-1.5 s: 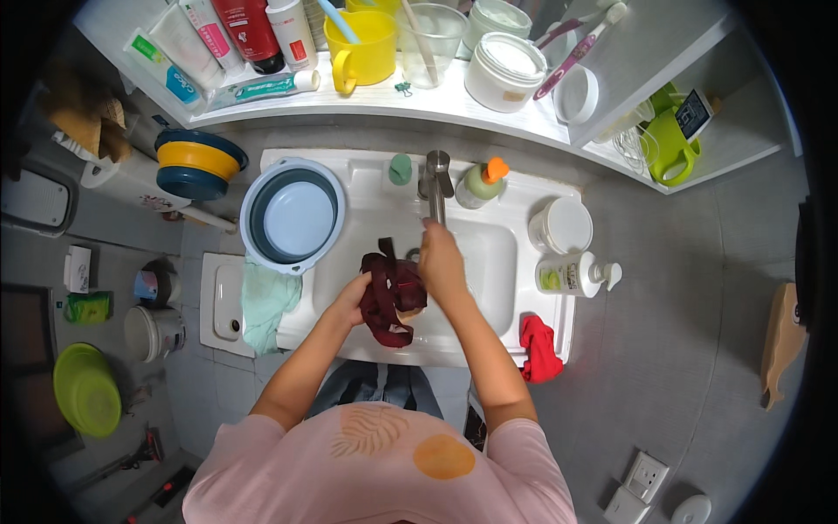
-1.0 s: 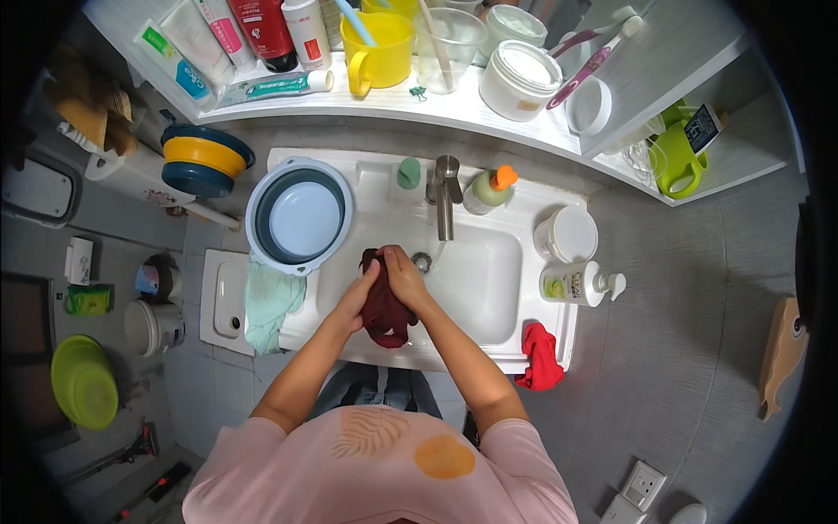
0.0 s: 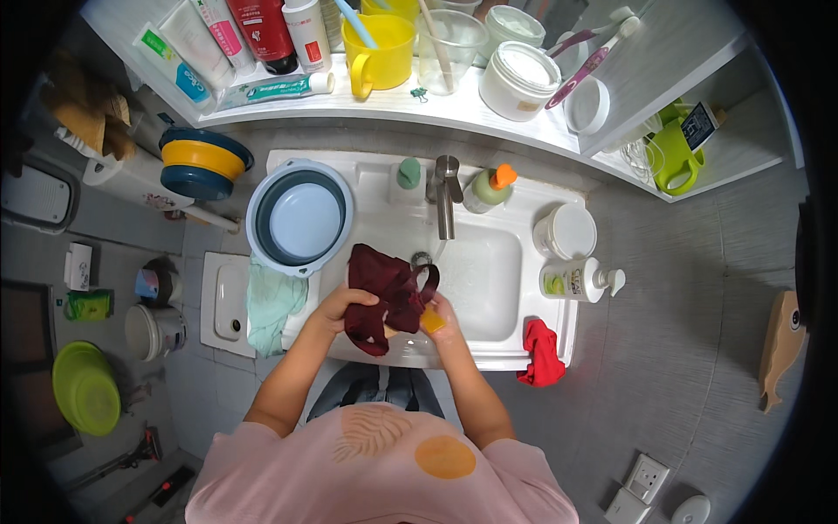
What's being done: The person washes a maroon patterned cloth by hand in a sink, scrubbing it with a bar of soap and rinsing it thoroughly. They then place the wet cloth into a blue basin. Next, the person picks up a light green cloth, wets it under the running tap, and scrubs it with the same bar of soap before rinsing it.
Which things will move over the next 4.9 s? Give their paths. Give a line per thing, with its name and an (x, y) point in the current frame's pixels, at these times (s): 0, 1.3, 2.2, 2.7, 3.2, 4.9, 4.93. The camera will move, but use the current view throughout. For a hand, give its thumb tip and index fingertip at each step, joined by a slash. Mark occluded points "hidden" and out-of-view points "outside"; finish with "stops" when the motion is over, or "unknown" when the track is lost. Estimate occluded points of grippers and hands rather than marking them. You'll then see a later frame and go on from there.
yellow soap bar: (431, 320) (699, 338) hidden hidden hidden hidden hidden
left hand: (374, 301)/(388, 279) (370, 282)/(382, 272) (377, 291)/(386, 282) (379, 292)/(389, 278) (386, 292)/(394, 280) (389, 269)/(402, 271) (389, 269)/(401, 270)
right hand: (420, 286)/(412, 277) (689, 313)/(686, 293) (461, 188)/(459, 192) (450, 207)/(444, 215) (403, 268)/(407, 266) (394, 295)/(410, 285) (394, 297)/(410, 290)

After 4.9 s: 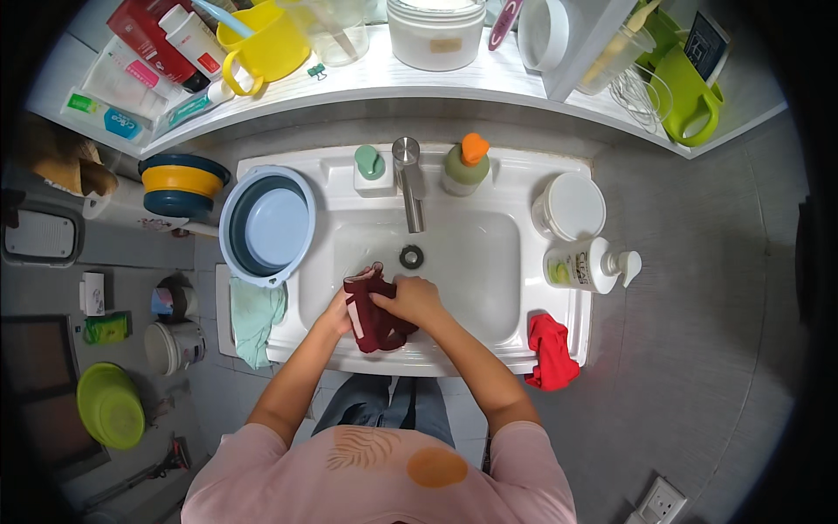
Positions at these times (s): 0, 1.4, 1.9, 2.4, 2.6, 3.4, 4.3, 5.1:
maroon patterned cloth: (376, 312) (400, 270) (394, 273) (404, 271) (394, 300) (412, 285) (387, 277) (394, 296)
left hand: (366, 270)/(382, 270) (370, 278)/(387, 276) (362, 269)/(377, 268) (347, 264)/(356, 263) (365, 292)/(378, 285) (398, 238)/(398, 253) (385, 260)/(396, 261) (389, 268)/(398, 269)
right hand: (374, 300)/(396, 290) (377, 276)/(386, 281) (367, 275)/(374, 288) (388, 305)/(391, 277) (407, 278)/(415, 267) (374, 278)/(377, 275) (382, 276)/(385, 270) (411, 261)/(418, 261)

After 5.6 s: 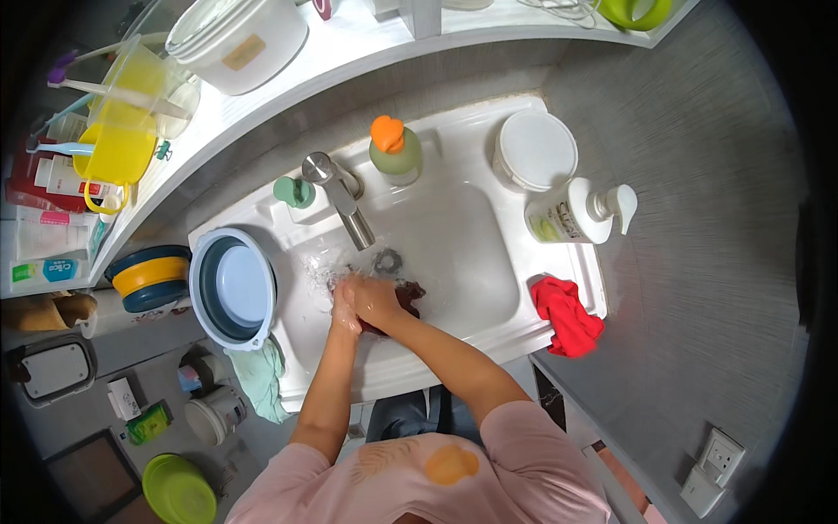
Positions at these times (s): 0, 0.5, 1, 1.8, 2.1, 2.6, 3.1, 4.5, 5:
maroon patterned cloth: (394, 303) (406, 313) (398, 296) (383, 297) (390, 301) (391, 303) (361, 330) (392, 293) (369, 303)
left hand: (345, 275)/(359, 278) (388, 288)/(401, 283) (387, 266)/(393, 268) (364, 265)/(382, 264) (379, 281)/(381, 280) (347, 264)/(351, 279) (341, 317)/(352, 300) (366, 283)/(381, 282) (356, 275)/(373, 269)
right hand: (347, 292)/(351, 288) (404, 270)/(408, 282) (399, 266)/(404, 251) (378, 258)/(387, 257) (394, 267)/(402, 256) (336, 316)/(343, 310) (340, 291)/(344, 282) (407, 275)/(400, 260) (363, 285)/(364, 268)

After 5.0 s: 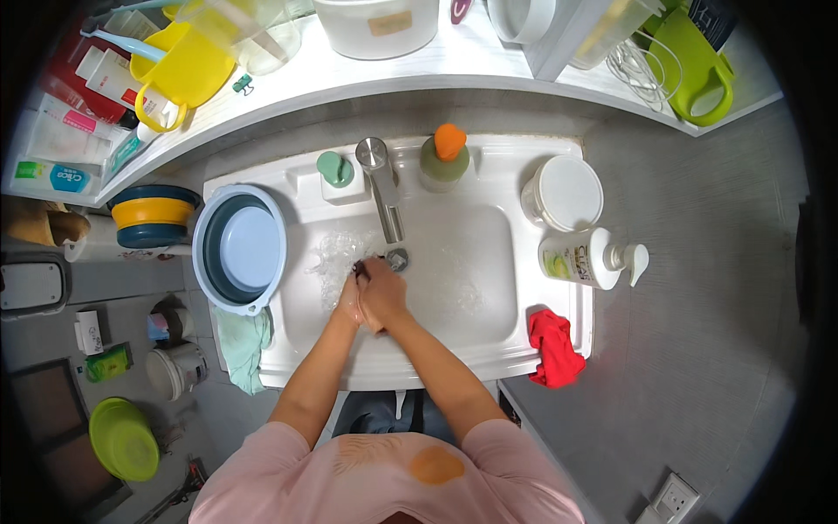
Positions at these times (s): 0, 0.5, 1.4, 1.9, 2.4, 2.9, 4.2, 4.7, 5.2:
maroon patterned cloth: (369, 296) (380, 286) (379, 293) (355, 292) (353, 287) (364, 291) (337, 294) (366, 279) (314, 328)
left hand: (362, 266)/(380, 264) (353, 263)/(377, 266) (353, 279)/(365, 282) (341, 286)/(346, 266) (352, 277)/(340, 263) (322, 284)/(340, 274) (351, 279)/(351, 265) (368, 256)/(368, 252) (265, 287)/(314, 251)
right hand: (367, 278)/(371, 261) (394, 271)/(394, 263) (396, 273)/(403, 269) (364, 305)/(372, 259) (354, 333)/(349, 280) (360, 299)/(351, 301) (319, 341)/(325, 341) (355, 295)/(363, 291) (345, 324)/(292, 331)

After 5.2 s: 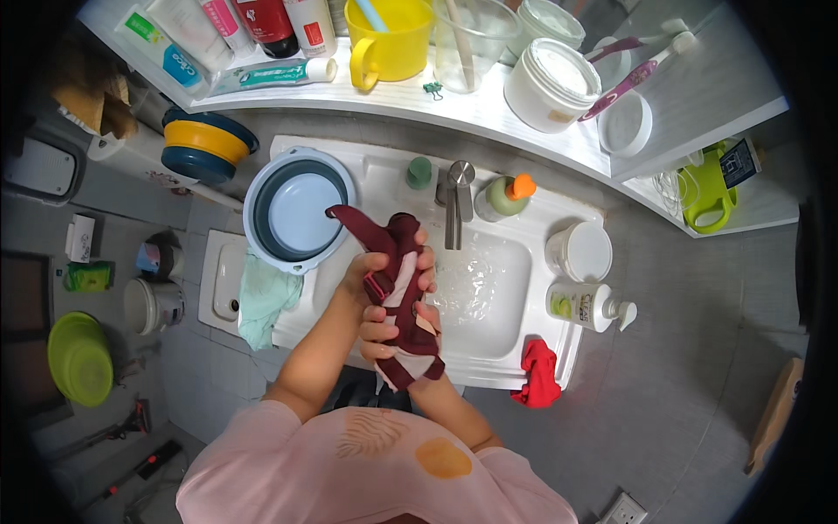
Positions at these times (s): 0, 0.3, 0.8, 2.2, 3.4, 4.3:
maroon patterned cloth: (399, 296) (302, 353) (384, 286) (234, 227) (281, 195) (213, 318)
light green cloth: (266, 300) (266, 300) (266, 300) (266, 300) (266, 300) (350, 337)
left hand: (371, 250)/(421, 235) (388, 239)/(391, 258) (398, 252)/(394, 249) (248, 214)/(241, 189) (261, 191)/(234, 179) (301, 322)/(333, 305)
right hand: (424, 300)/(373, 294) (410, 349)/(362, 332) (378, 304)/(391, 283) (383, 303)/(377, 295) (425, 323)/(421, 321) (405, 318)/(392, 307)

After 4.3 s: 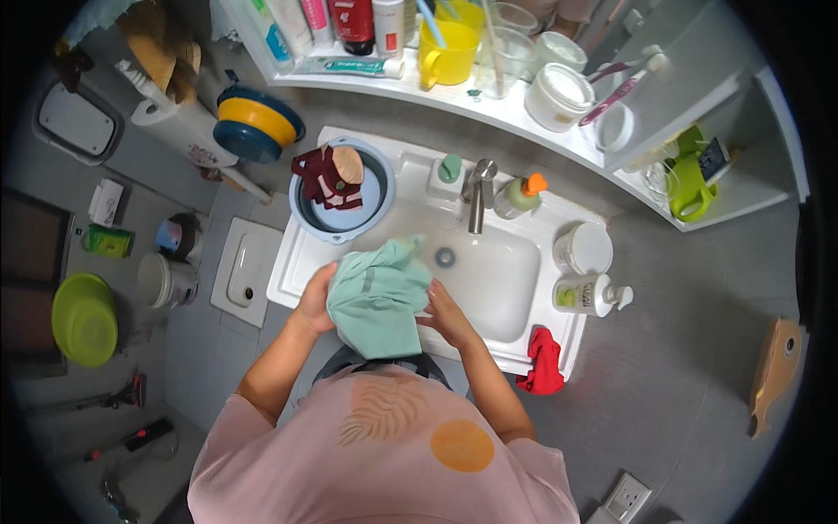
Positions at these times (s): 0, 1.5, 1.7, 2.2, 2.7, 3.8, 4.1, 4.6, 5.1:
light green cloth: (380, 299) (502, 301) (508, 295) (486, 283) (502, 292) (478, 323) (482, 317) (526, 301) (509, 311)
left hand: (344, 272)/(371, 264) (423, 233)/(426, 221) (427, 230)/(429, 225) (414, 197)/(430, 171) (423, 171)/(430, 157) (462, 269)/(501, 236) (460, 276)/(484, 220) (476, 256)/(504, 193) (468, 261)/(482, 245)
right hand: (431, 287)/(418, 280) (598, 229)/(587, 231) (629, 228)/(614, 228) (613, 253)/(606, 244) (593, 274)/(583, 258) (486, 280)/(493, 268) (490, 281)/(499, 270) (541, 261)/(552, 247) (487, 269)/(506, 252)

